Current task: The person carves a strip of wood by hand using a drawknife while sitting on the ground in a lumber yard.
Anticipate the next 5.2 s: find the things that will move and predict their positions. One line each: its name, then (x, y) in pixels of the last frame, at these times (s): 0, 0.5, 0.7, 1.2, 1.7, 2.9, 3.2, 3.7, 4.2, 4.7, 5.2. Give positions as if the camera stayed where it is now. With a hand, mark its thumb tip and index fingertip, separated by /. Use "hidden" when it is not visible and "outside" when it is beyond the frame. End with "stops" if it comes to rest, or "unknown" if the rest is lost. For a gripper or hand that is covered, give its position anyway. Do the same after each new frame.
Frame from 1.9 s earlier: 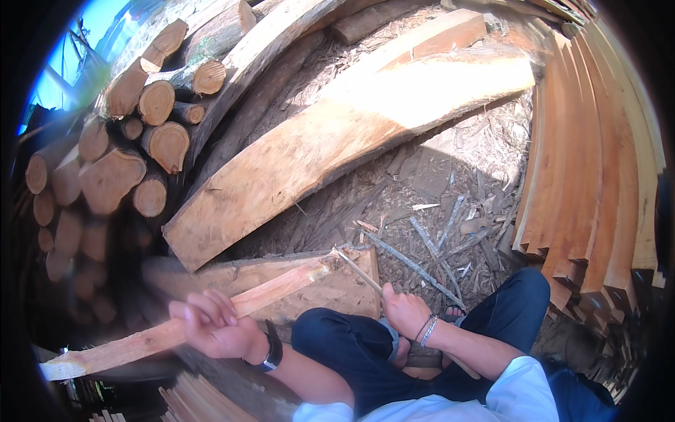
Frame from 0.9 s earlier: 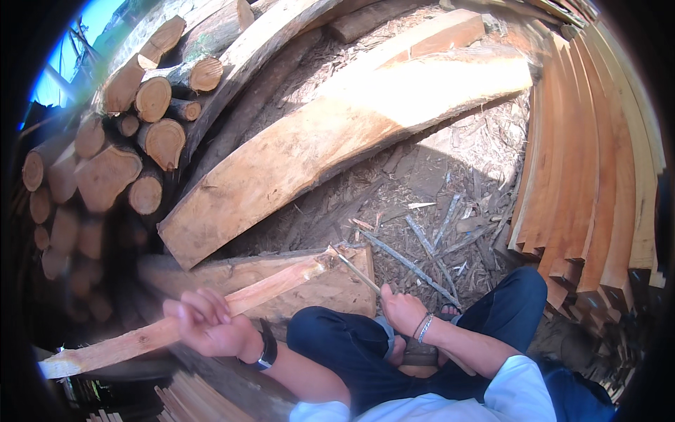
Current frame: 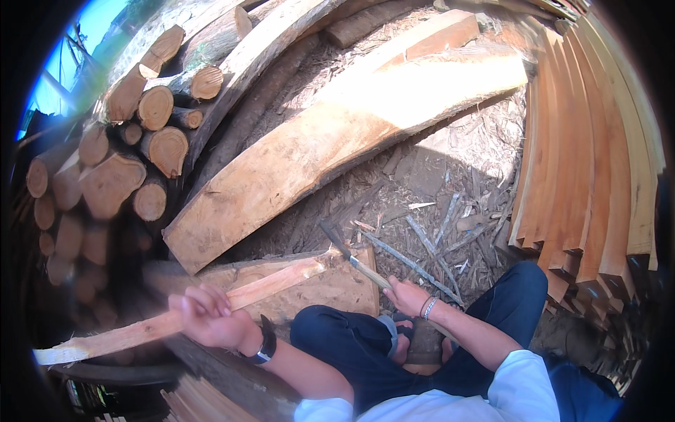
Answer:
long wooden-handled knife: (378, 279) (387, 281) (390, 283) (382, 278) (375, 277) (376, 284) (382, 283) (384, 284) (384, 284) (373, 294) (373, 287)
right hand: (387, 292)/(396, 287) (393, 293)/(399, 295) (392, 291)/(396, 301) (394, 297)/(397, 289) (392, 295)/(395, 287) (393, 299)/(394, 293) (395, 297)/(397, 290) (398, 298)/(399, 292) (399, 299)/(400, 292) (382, 305)/(385, 299) (389, 303)/(389, 296)

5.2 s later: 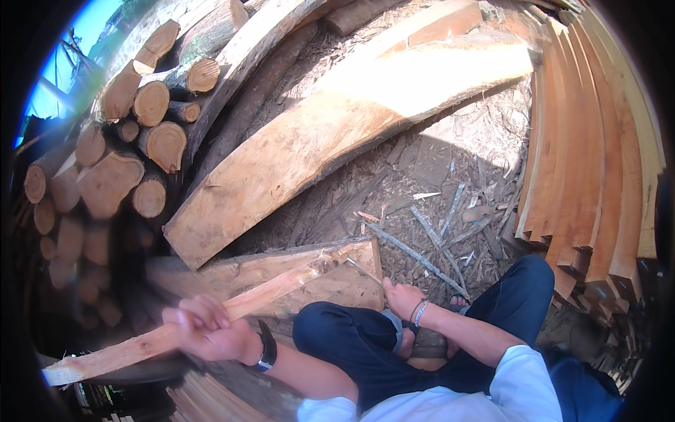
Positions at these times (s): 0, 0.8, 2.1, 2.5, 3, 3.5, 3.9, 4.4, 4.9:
long wooden strip: (242, 304) (237, 306) (242, 301) (248, 298) (254, 298) (251, 300) stops
long wooden-handled knife: (378, 281) (389, 288) (387, 280) (388, 277) (386, 279) (381, 277) (388, 278) (394, 280) (383, 275)
left hand: (175, 314)/(192, 321) (173, 314)/(190, 323) (178, 312)/(194, 319) (184, 308)/(199, 315) (189, 307)/(203, 314) (186, 309)/(200, 318) (185, 306)/(200, 315) (178, 308)/(196, 318) (179, 306)/(198, 314)

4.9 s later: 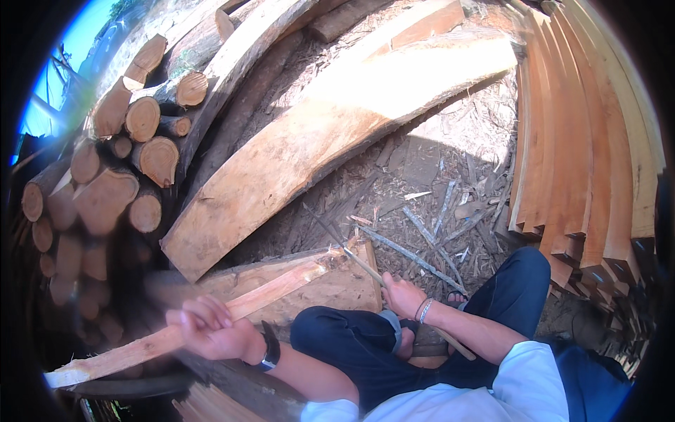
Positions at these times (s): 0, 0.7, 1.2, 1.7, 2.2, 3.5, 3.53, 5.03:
long wooden-handled knife: (377, 276) (383, 280) (389, 282) (379, 280) (380, 283) stops
left hand: (178, 314)/(196, 321) (178, 315)/(197, 323) (168, 323)/(185, 332) (177, 321)/(193, 329) (185, 315)/(199, 324) stops

